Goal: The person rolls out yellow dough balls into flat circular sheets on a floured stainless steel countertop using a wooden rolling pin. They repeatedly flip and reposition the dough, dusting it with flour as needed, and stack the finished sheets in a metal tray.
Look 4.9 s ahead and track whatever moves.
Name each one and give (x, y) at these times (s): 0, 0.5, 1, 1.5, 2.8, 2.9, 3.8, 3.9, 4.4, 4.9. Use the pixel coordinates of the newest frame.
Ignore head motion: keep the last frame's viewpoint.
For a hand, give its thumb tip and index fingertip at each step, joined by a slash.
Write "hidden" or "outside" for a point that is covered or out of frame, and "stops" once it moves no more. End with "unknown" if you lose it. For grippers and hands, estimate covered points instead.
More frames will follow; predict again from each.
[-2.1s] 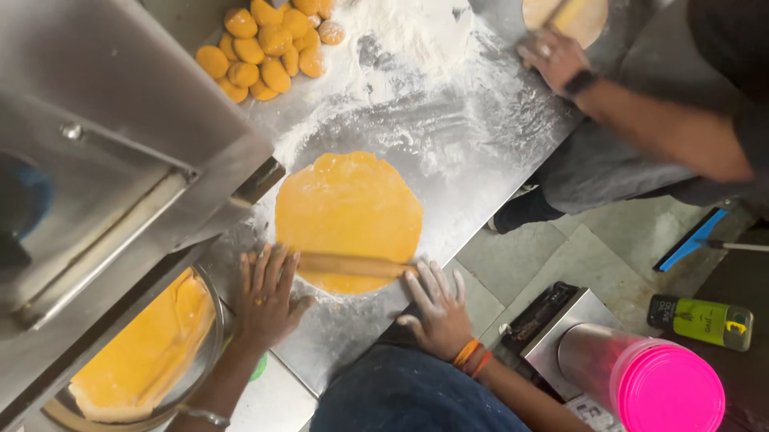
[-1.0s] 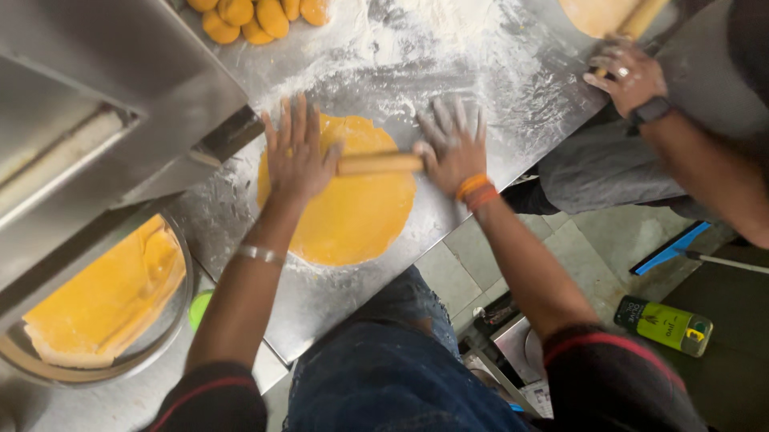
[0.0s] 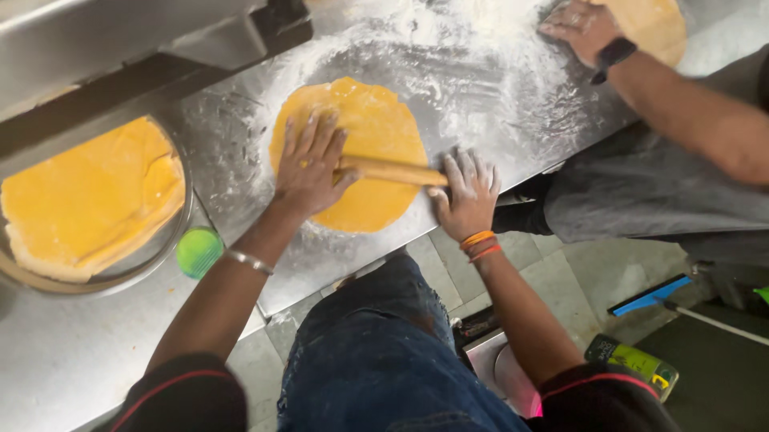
wooden rolling pin: (387, 170) (381, 223) (376, 201) (380, 198) (353, 218) (342, 243) (397, 166) (390, 173) (377, 185) (388, 119)
large yellow dough sheet: (350, 155) (358, 152) (349, 149) (350, 161) (369, 157) (369, 157) (369, 153) (369, 154) (367, 154) (367, 165)
left hand: (355, 172)/(339, 132) (323, 234)/(324, 220) (350, 250)/(317, 203) (340, 204)/(327, 164) (296, 221)/(285, 187) (280, 237)/(280, 215) (373, 139)/(371, 92) (373, 140)/(372, 95) (352, 157)/(345, 121) (361, 64)/(341, 19)
right hand: (435, 195)/(446, 161) (444, 223)/(436, 206) (423, 213)/(434, 178) (433, 215)/(439, 188) (404, 264)/(413, 237) (406, 275)/(406, 250) (424, 209)/(456, 171) (424, 207)/(456, 170) (414, 226)/(434, 194) (438, 107)/(446, 73)

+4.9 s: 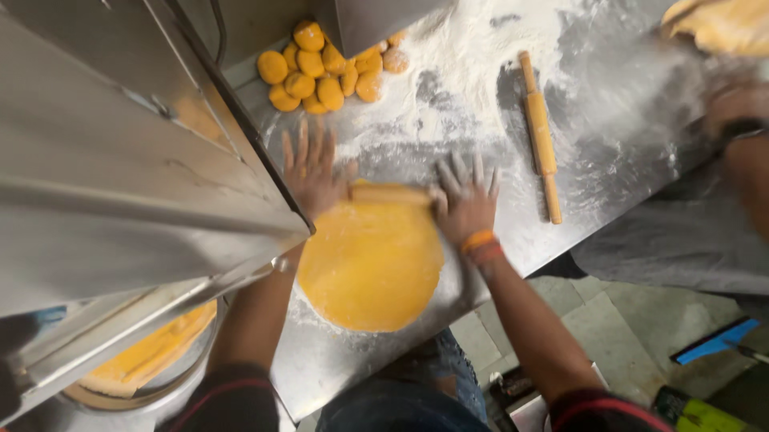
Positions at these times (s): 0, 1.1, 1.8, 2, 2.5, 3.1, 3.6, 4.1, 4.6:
wooden rolling pin: (389, 193) (354, 291) (350, 293) (355, 304) (341, 339) (215, 292) stops
large yellow dough sheet: (370, 258) (359, 253) (357, 260) (362, 259) (348, 284) stops
round green plastic lid: (232, 362) (232, 362) (232, 362) (232, 362) (232, 351) (238, 339) (281, 371) (357, 366) (314, 235)
left hand: (354, 162)/(330, 127) (307, 311)/(299, 291) (316, 317)/(295, 280) (306, 322)/(298, 292) (255, 366)/(219, 354) (257, 354)/(214, 349) (283, 390)/(268, 378) (354, 362)/(324, 343) (295, 367)/(280, 366)
right hand: (434, 193)/(438, 158) (425, 290)/(419, 265) (412, 318)/(413, 281) (423, 331)/(420, 301) (405, 363)/(403, 340) (319, 354)/(315, 333) (311, 397)/(292, 373) (368, 377)/(344, 366) (304, 284)/(300, 238)

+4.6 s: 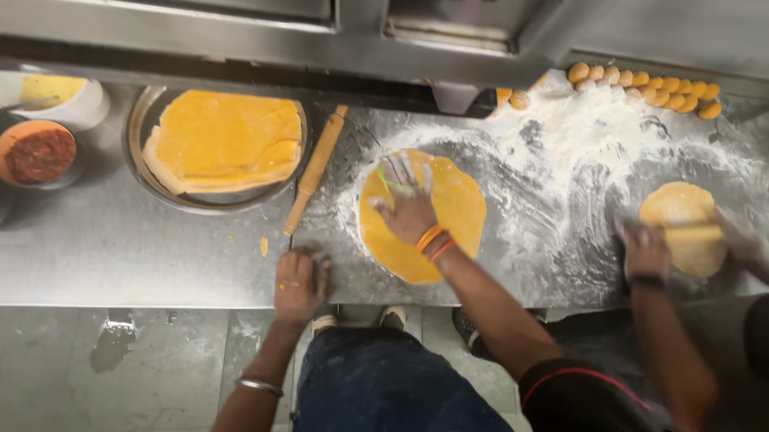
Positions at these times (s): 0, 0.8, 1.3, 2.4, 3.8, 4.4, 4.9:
round green plastic lid: (398, 179) (448, 170) (470, 208) (392, 210) (444, 207) (441, 263) (402, 229)
right hand: (372, 207)/(383, 177) (415, 182)/(437, 150) (442, 214)/(467, 186) (359, 235)/(378, 194) (413, 224)/(431, 187) (410, 288)/(421, 254) (374, 253)/(390, 211)

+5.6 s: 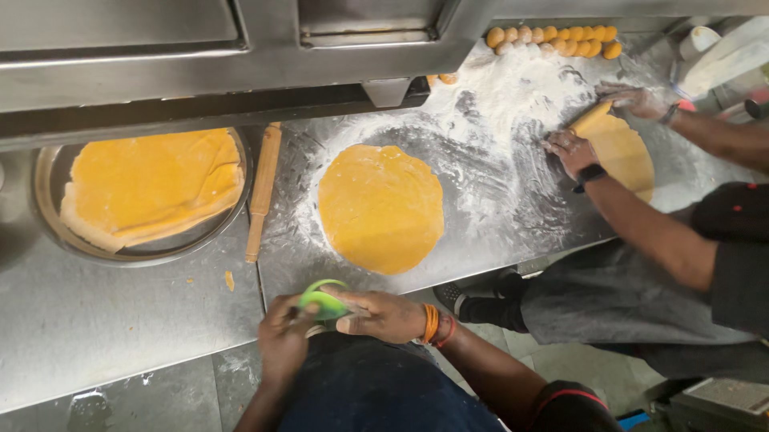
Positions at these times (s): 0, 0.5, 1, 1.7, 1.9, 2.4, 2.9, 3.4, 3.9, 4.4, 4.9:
large yellow dough sheet: (381, 209) (381, 209) (382, 205) (380, 202) (376, 202) (274, 219) (132, 298) (138, 184) (171, 218) stops
round green plastic lid: (323, 300) (204, 282) (203, 292) stops
left hand: (314, 306)/(312, 297) (194, 284)/(158, 290) (349, 243)/(337, 231) (373, 203)/(366, 198) (357, 195)/(351, 188) (299, 199)/(298, 186) (154, 215)/(134, 201) (166, 175)/(135, 149) (219, 230)/(212, 216) (323, 266)/(314, 252) (340, 267)/(327, 254)
right hand: (344, 327)/(323, 293) (449, 196)/(455, 187) (430, 184)/(433, 180) (421, 193)/(425, 195) (412, 187)/(417, 185) (292, 252)/(293, 220) (379, 289)/(372, 280) (356, 305)/(363, 303) (359, 287)/(361, 279) (404, 153)/(401, 154) (421, 119)/(424, 99)

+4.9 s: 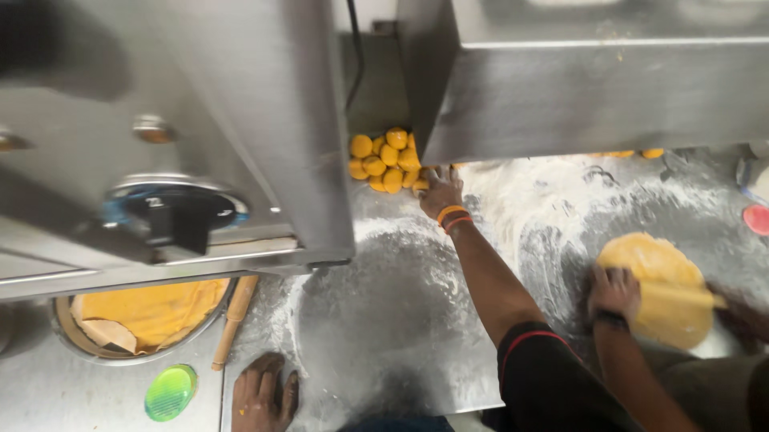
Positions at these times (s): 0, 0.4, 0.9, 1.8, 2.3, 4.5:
small yellow dough ball: (422, 186) (432, 215) (485, 211) (483, 205) (484, 217) (401, 236)
left hand: (292, 375)/(280, 359) (297, 370)/(285, 354) (298, 377)/(285, 368) (300, 362)/(284, 348) (297, 359)/(282, 345) (346, 320)/(338, 306)
right hand: (419, 193)/(425, 171) (431, 221)/(432, 206) (472, 227)/(488, 199) (475, 229)/(471, 217) (486, 214)/(486, 197) (407, 229)/(409, 217)

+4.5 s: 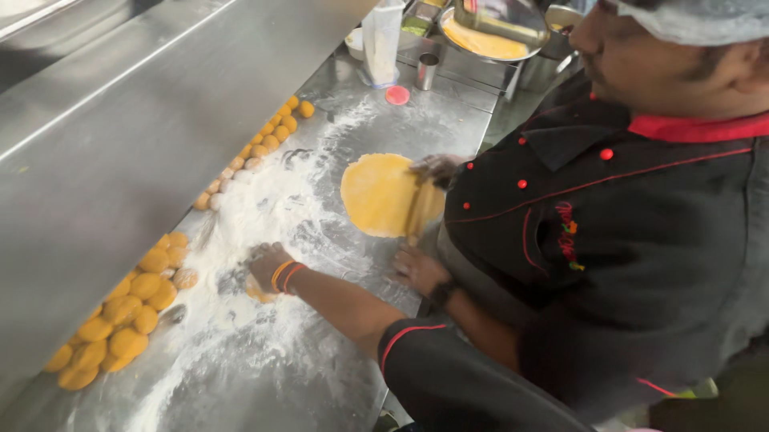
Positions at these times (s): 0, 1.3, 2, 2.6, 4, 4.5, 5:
wooden rolling pin: outside outside outside outside (273, 371) (260, 345) (251, 331)
small yellow dough ball: (261, 286) (257, 344) (252, 347) (264, 388) (272, 356) (272, 346) (268, 334)
left hand: (253, 409)/(233, 406) outside outside outside (264, 389)/(209, 373) (235, 366)/(182, 363) (218, 351)/(164, 369)
right hand: (260, 276)/(254, 265) (253, 352)/(238, 325) (257, 363)/(234, 340) (262, 418)/(243, 373) (323, 325)/(292, 304) (300, 302)/(279, 296) (266, 281)/(238, 262)

